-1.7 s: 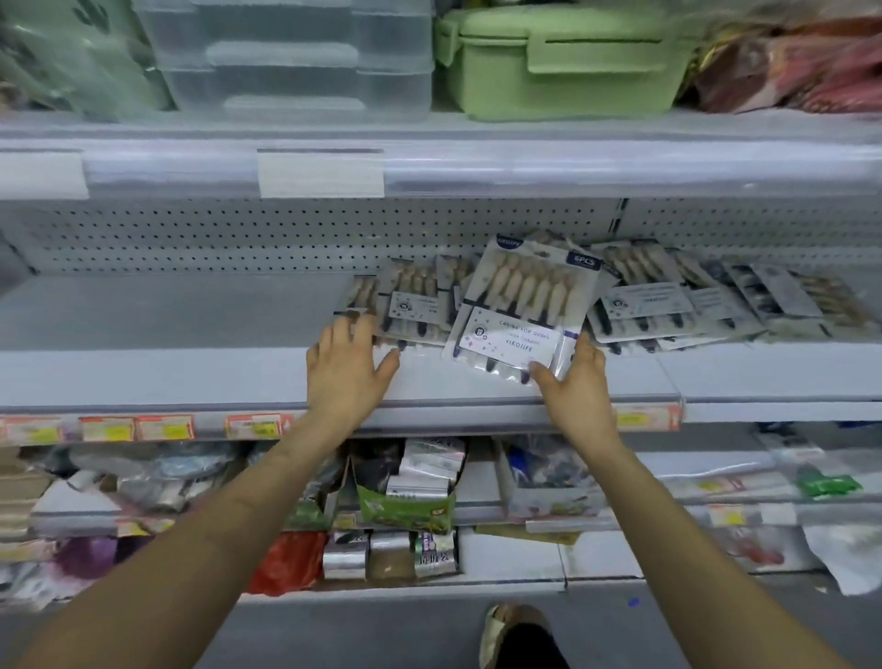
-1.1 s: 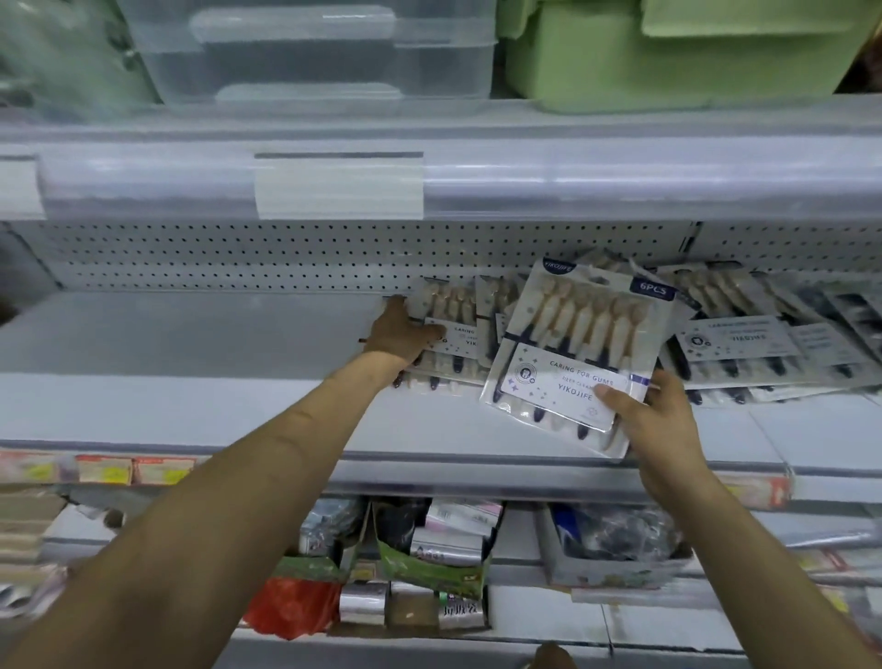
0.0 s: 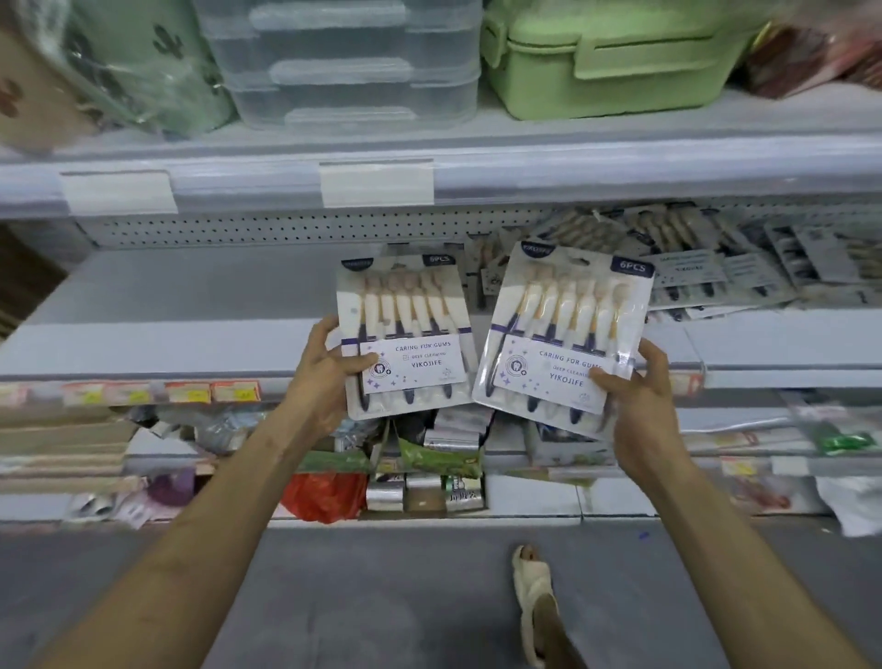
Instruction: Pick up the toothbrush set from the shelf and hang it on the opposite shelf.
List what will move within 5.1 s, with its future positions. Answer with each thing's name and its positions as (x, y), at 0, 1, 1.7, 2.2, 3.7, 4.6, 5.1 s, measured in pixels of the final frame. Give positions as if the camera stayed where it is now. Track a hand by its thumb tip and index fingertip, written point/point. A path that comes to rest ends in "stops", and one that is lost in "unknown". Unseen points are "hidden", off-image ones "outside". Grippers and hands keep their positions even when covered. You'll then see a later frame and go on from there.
six-piece toothbrush pack: (565, 338) outside outside hidden hidden hidden hidden
six-piece toothbrush pack: (407, 332) outside outside outside hidden hidden hidden
left hand: (375, 363)/(353, 322) (846, 414)/(857, 360) outside outside unknown
right hand: (589, 374)/(620, 338) outside outside unknown

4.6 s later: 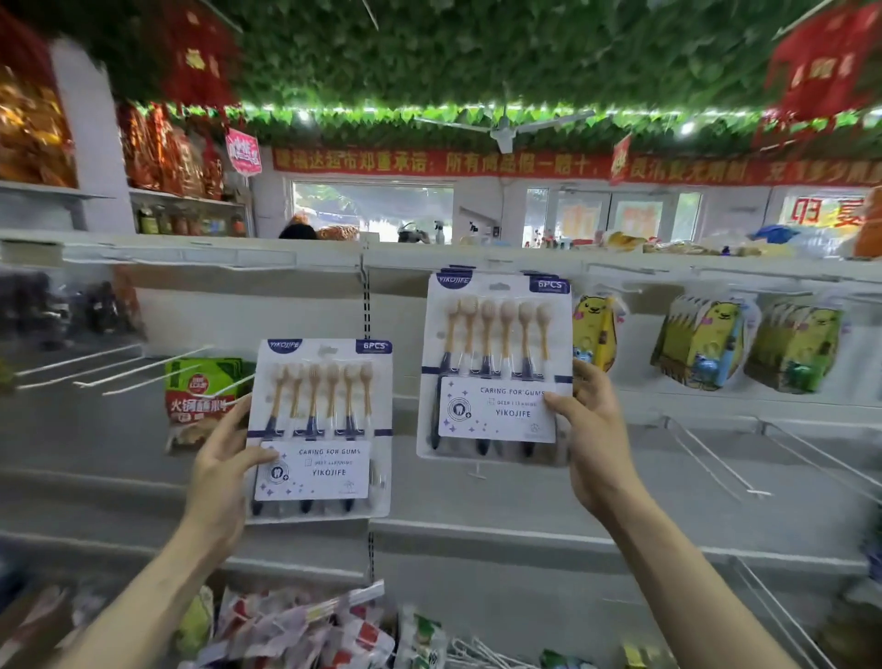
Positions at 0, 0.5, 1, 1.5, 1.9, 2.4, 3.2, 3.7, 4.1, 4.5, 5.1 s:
six-piece toothbrush pack: (496, 366) (486, 353) (496, 344) (492, 344) (494, 342) (490, 325) hidden hidden hidden hidden hidden
six-piece toothbrush pack: (321, 429) (313, 431) (327, 428) (318, 441) (325, 447) (450, 390) (492, 350) (491, 343) stops
left hand: (275, 461)/(260, 399) (272, 460)/(256, 403) (283, 454)/(269, 397) (273, 467)/(260, 407) (278, 474)/(267, 413) (407, 422)/(384, 366) (430, 344)/(442, 349) (434, 342)/(445, 349) (432, 344)/(434, 339) (431, 368)/(423, 347) (816, 508)/(783, 440)
right hand: (552, 401)/(562, 365) (537, 381)/(546, 348) (533, 377)/(540, 363) (526, 374)/(530, 373) (534, 384)/(550, 382) (523, 379)/(517, 363) (551, 341)/(548, 327) (545, 335)/(541, 325) (545, 339)/(545, 335) (565, 374)/(569, 358) outside

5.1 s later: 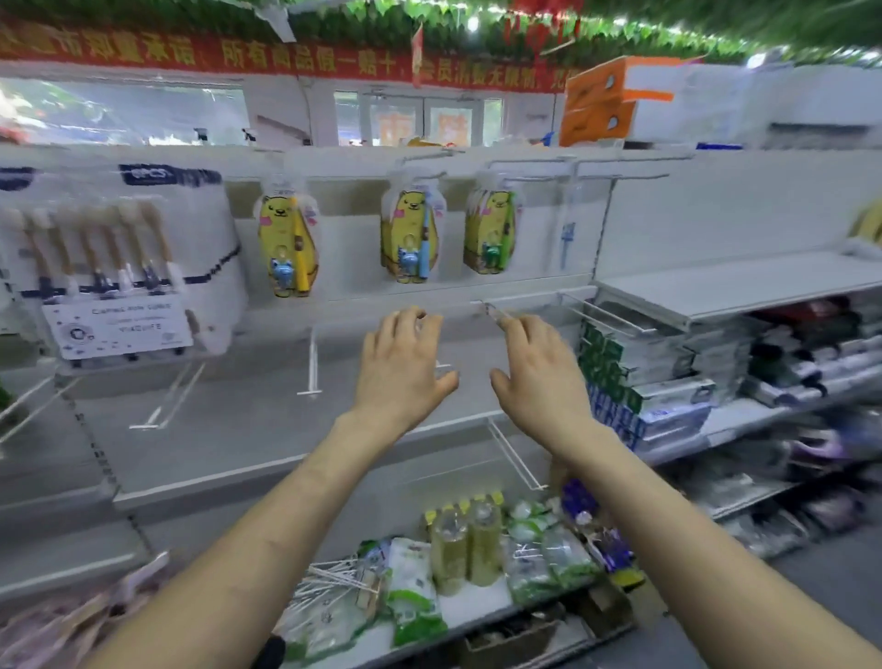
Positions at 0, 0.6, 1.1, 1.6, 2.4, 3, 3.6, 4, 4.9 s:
left hand: (457, 372)/(437, 319) outside outside outside outside outside outside outside outside
right hand: (501, 379)/(505, 329) outside outside outside outside outside unknown

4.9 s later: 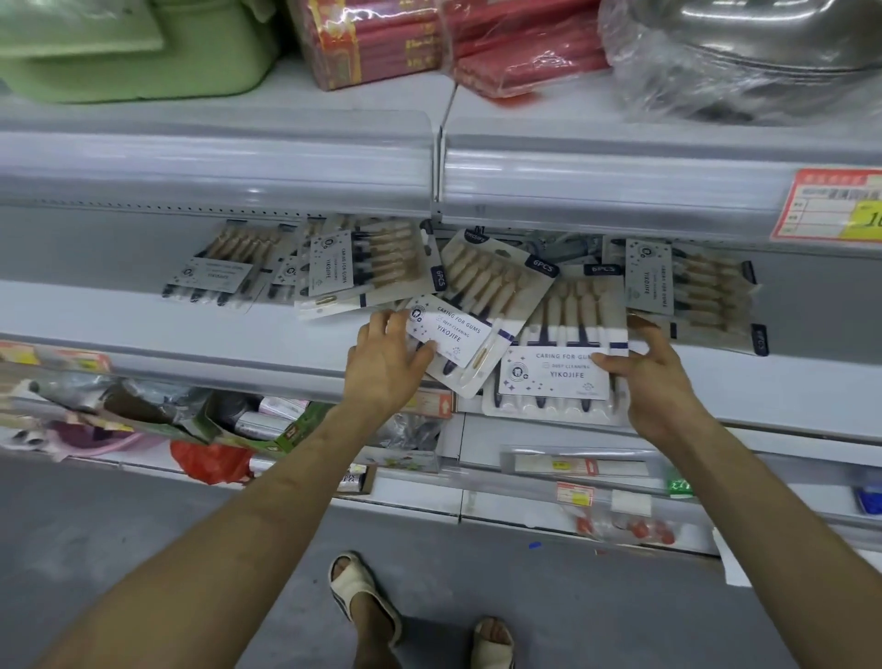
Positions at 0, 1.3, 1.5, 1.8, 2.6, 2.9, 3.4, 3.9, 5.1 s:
six-piece toothbrush pack: (562, 345) (638, 372) (663, 398) (813, 488) hidden hidden hidden hidden hidden
six-piece toothbrush pack: (475, 310) (501, 350) (500, 353) (599, 368) outside outside hidden hidden hidden
left hand: (430, 341)/(403, 316) (462, 369)/(450, 334) (457, 365)/(444, 332) (559, 366)/(550, 333) outside unknown
right hand: (592, 359)/(613, 325) (652, 401)/(681, 352) (698, 434)/(732, 392) (835, 548)/outside unknown

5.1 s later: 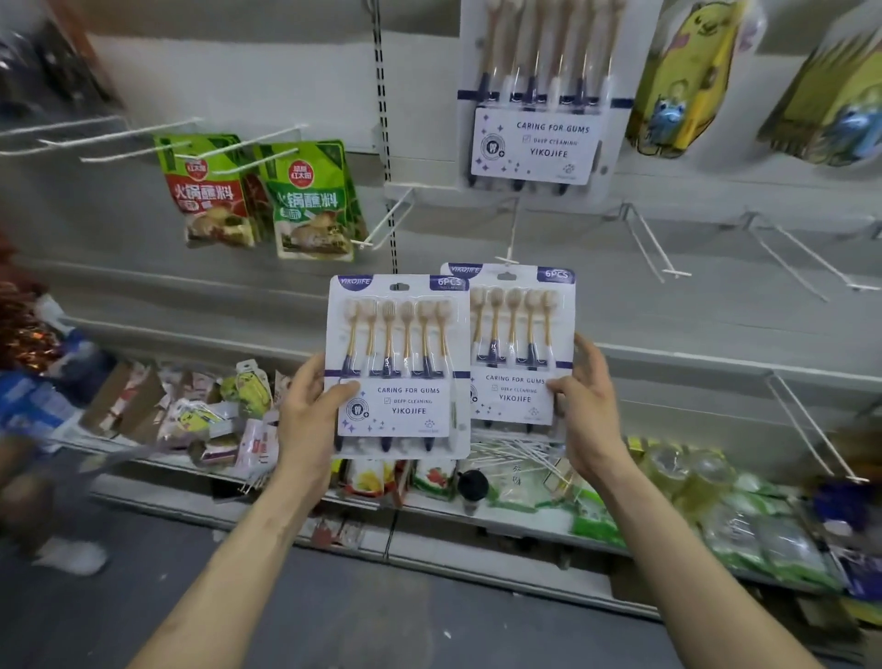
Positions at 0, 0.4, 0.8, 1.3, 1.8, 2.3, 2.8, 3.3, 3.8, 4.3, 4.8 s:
six-piece toothbrush pack: (514, 352) (512, 337) (515, 300) (513, 264) (510, 241) (510, 241) (510, 241) (510, 241) hidden hidden hidden
six-piece toothbrush pack: (398, 366) (408, 351) (433, 347) (432, 344) (443, 343) (496, 341) (501, 326) (504, 283) (507, 263) (504, 264) hidden
left hand: (356, 388)/(345, 354) (368, 372)/(352, 337) (394, 364)/(381, 332) (394, 361)/(382, 329) (409, 364)/(399, 334) (433, 335)/(441, 332) (440, 314)/(447, 315) (456, 278)/(459, 280) (462, 260)/(466, 264) (535, 327)/(525, 315) (871, 528)/outside
right hand: (556, 389)/(569, 339) (552, 373)/(565, 327) (541, 335)/(560, 309) (544, 295)/(557, 270) (530, 328)/(510, 330) (557, 348)/(551, 339) (556, 332)/(553, 327) (545, 296)/(549, 299) (546, 275)/(548, 281) (592, 349)/(602, 341) outside

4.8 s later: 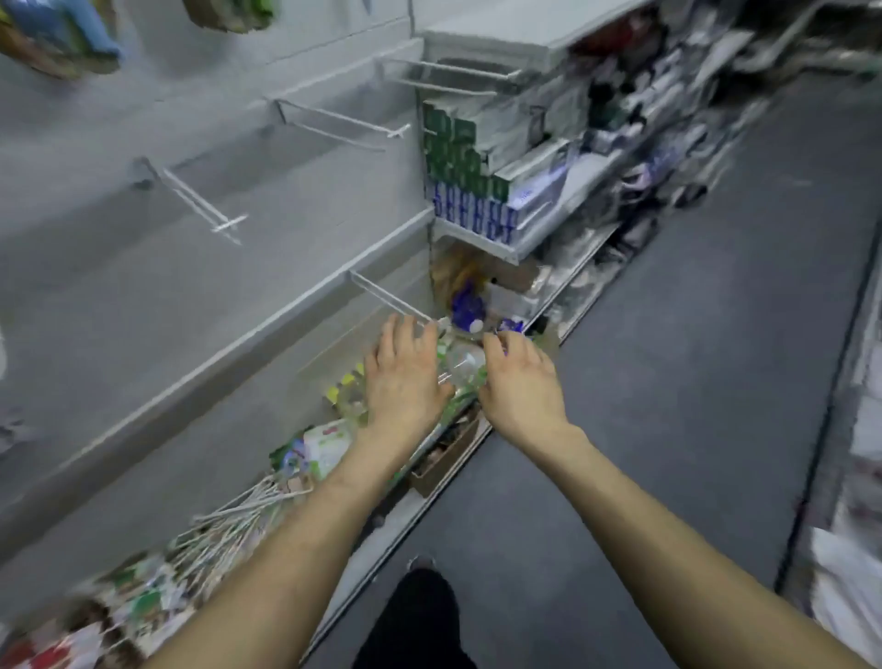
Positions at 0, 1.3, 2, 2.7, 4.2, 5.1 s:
left hand: (448, 386)/(429, 328) outside outside outside outside outside
right hand: (493, 392)/(491, 349) outside outside outside outside outside

